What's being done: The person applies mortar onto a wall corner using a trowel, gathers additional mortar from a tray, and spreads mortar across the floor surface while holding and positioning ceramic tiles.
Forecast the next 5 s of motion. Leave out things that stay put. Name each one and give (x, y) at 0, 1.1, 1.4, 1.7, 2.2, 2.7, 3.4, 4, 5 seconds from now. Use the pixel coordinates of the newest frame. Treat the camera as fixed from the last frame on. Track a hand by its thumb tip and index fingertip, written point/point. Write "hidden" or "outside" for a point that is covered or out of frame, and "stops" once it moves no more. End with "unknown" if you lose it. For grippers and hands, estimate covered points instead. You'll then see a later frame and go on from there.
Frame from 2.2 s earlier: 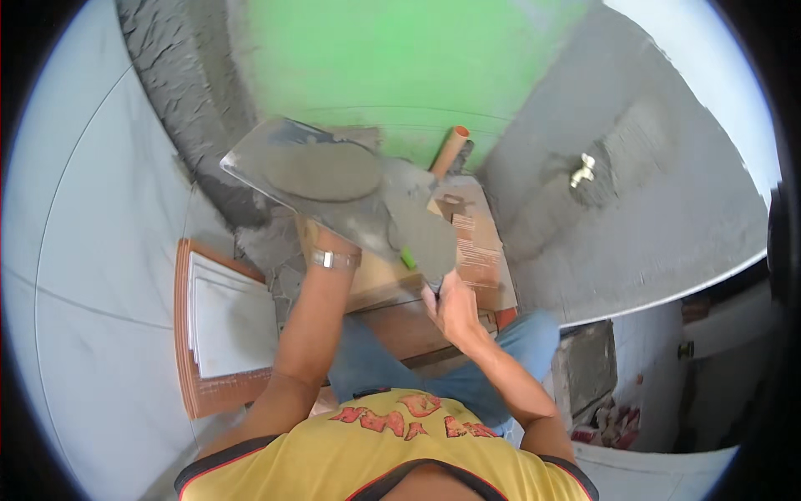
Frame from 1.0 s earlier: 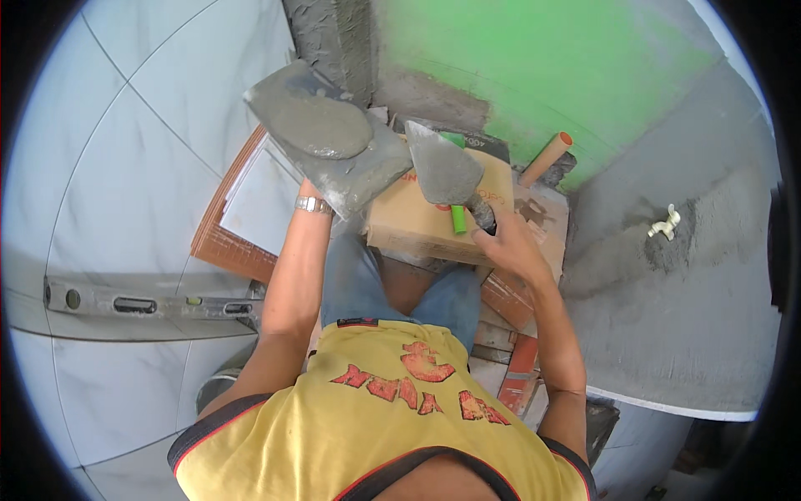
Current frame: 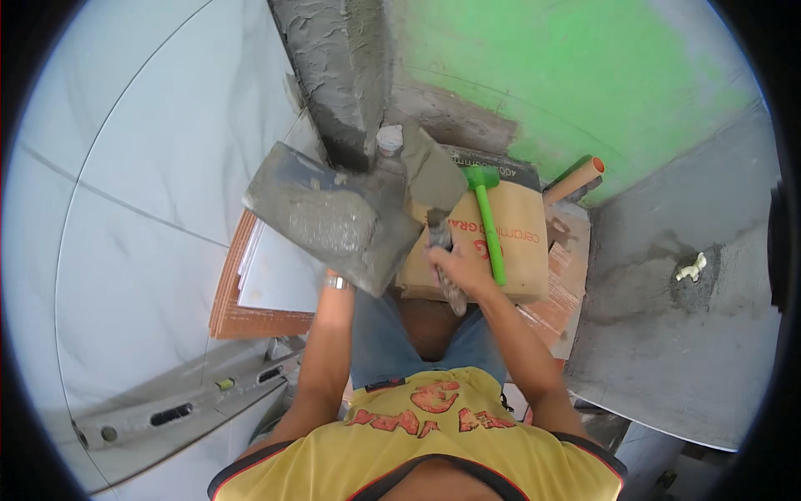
rectangular steel plastering float: (333, 218) (321, 256) (319, 231) (323, 196) (340, 189) hidden hidden hidden hidden
pointed mortar trowel: (436, 200) (375, 124) (387, 107) (432, 211) (402, 230) (412, 136) (380, 80) (380, 111) (391, 110)
left hand: (323, 222)/(341, 205) (314, 262)/(335, 251) (305, 232)/(326, 218) (309, 191)/(332, 174) (327, 193)/(341, 178) unknown
right hand: (427, 250)/(431, 248) (372, 151)/(377, 146) (391, 134)/(397, 133) (451, 253)/(450, 238) (415, 270)/(417, 261) (410, 174)/(411, 175) (381, 91)/(391, 95) (379, 125)/(383, 130) (393, 126)/(399, 132)

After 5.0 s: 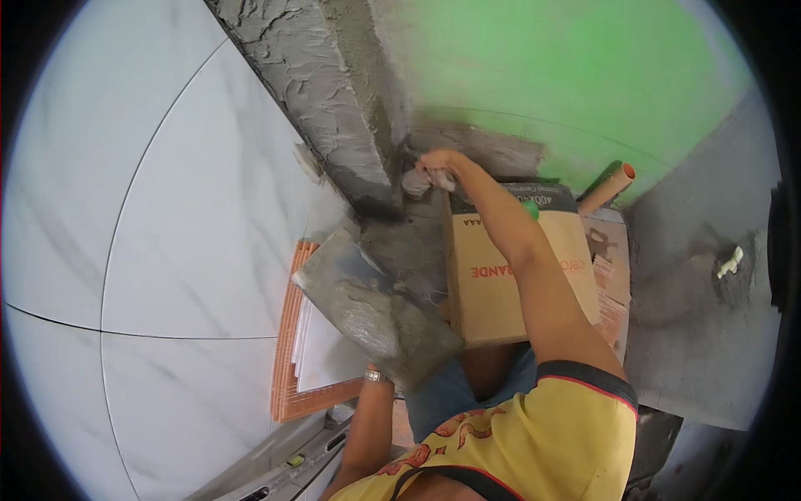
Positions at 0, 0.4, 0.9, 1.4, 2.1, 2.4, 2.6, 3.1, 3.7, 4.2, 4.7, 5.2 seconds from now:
rectangular steel plastering float: hidden hidden (355, 264) (376, 264) (373, 285) (368, 304) (370, 308) (378, 305) (371, 312) (363, 257) (367, 255) (377, 248)
pointed mortar trowel: (413, 158) (410, 120) (474, 313) (454, 318) (450, 175) (421, 175) (423, 163) (401, 103) (385, 143) (497, 213) (465, 296) (456, 224)
right hand: (418, 174)/(426, 180) (416, 133)/(423, 136) (494, 356)/(490, 351) (462, 361)/(464, 363) (451, 203)/(452, 204) (422, 189)/(424, 193) (421, 175)/(425, 178) (411, 129)/(416, 135) (384, 156)/(392, 164) (497, 232)/(499, 237) (477, 349)/(478, 350) (454, 248)/(456, 254)

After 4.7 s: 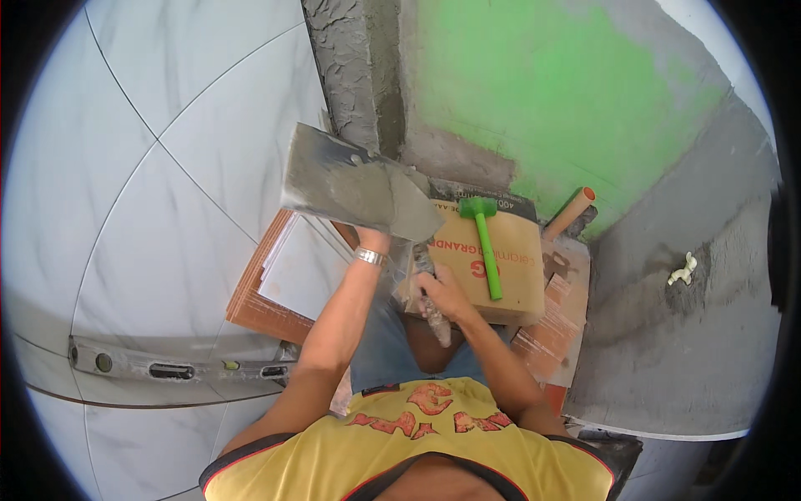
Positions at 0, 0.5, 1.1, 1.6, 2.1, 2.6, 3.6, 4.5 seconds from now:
rectangular steel plastering float: (350, 185) (360, 210) (364, 255) (392, 247) (378, 259) (366, 257) (384, 177) (354, 255)
pointed mortar trowel: (414, 229) (417, 171) (402, 89) (448, 97) (403, 47) (412, 58) (427, 190) (402, 4)
left hand: (341, 194)/(352, 169) (392, 210)/(396, 199) (398, 266)/(396, 247) (410, 257)/(420, 241) (405, 269)/(402, 251) (402, 274)/(399, 254) (388, 175)/(383, 164) (358, 261)/(376, 250)
right hand: (417, 278)/(418, 283) (412, 187)/(413, 194) (404, 99)/(405, 102) (451, 98)/(447, 105) (403, 53)/(408, 57) (412, 65)/(417, 69) (425, 229)/(426, 234) (406, 9)/(410, 13)

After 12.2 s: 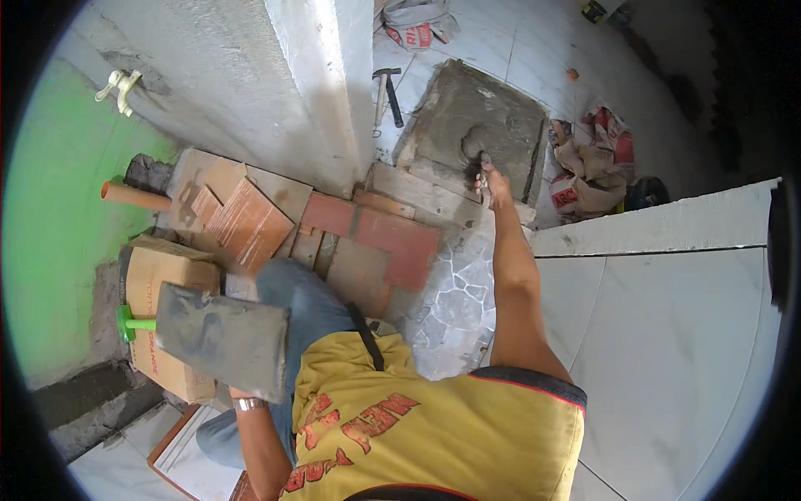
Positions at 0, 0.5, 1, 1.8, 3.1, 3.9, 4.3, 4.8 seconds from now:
pointed mortar trowel: (481, 157) (533, 139) (306, 304) hidden hidden hidden hidden hidden
right hand: (482, 163)/(480, 171) (550, 174)/(547, 181) (369, 370)/(356, 301) unknown

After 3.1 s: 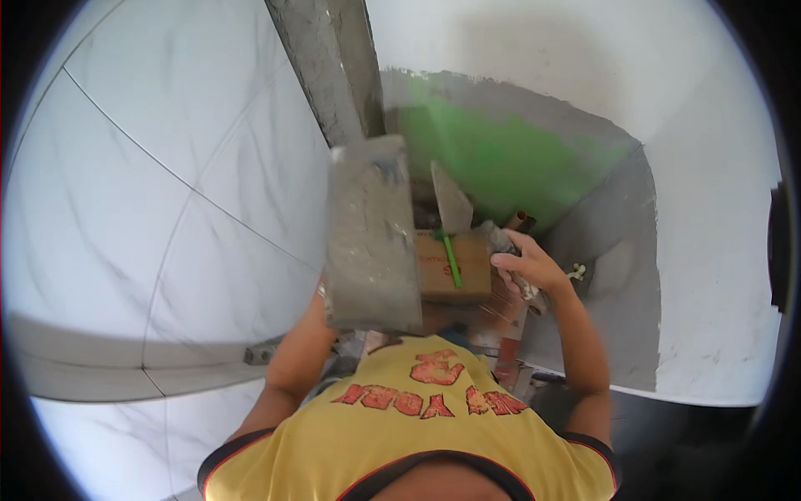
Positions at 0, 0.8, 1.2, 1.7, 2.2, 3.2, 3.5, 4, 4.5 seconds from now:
rectangular steel plastering float: (373, 235) (340, 182) (320, 166) (328, 174) (350, 239) (358, 231) (358, 235) (360, 201) (356, 212)
pointed mortar trowel: (469, 219) (443, 223) (403, 200) (380, 145) (378, 140) (378, 143) (360, 115) (350, 73) (374, 106)
left hand: (360, 229)/(382, 216) (342, 187)/(361, 162) (336, 171)/(348, 154) (348, 172)/(353, 165) (349, 237)/(369, 236) (362, 227)/(384, 224) (362, 232)/(382, 229) (363, 198)/(386, 189) (362, 207)/(385, 205)
right hand: (501, 246)/(486, 252) (467, 248)/(455, 268) (419, 221)/(411, 244) (392, 159)/(379, 185) (382, 149)/(382, 164) (379, 146)/(381, 157) (366, 123)/(369, 135) (350, 79)/(357, 94) (381, 113)/(382, 123)

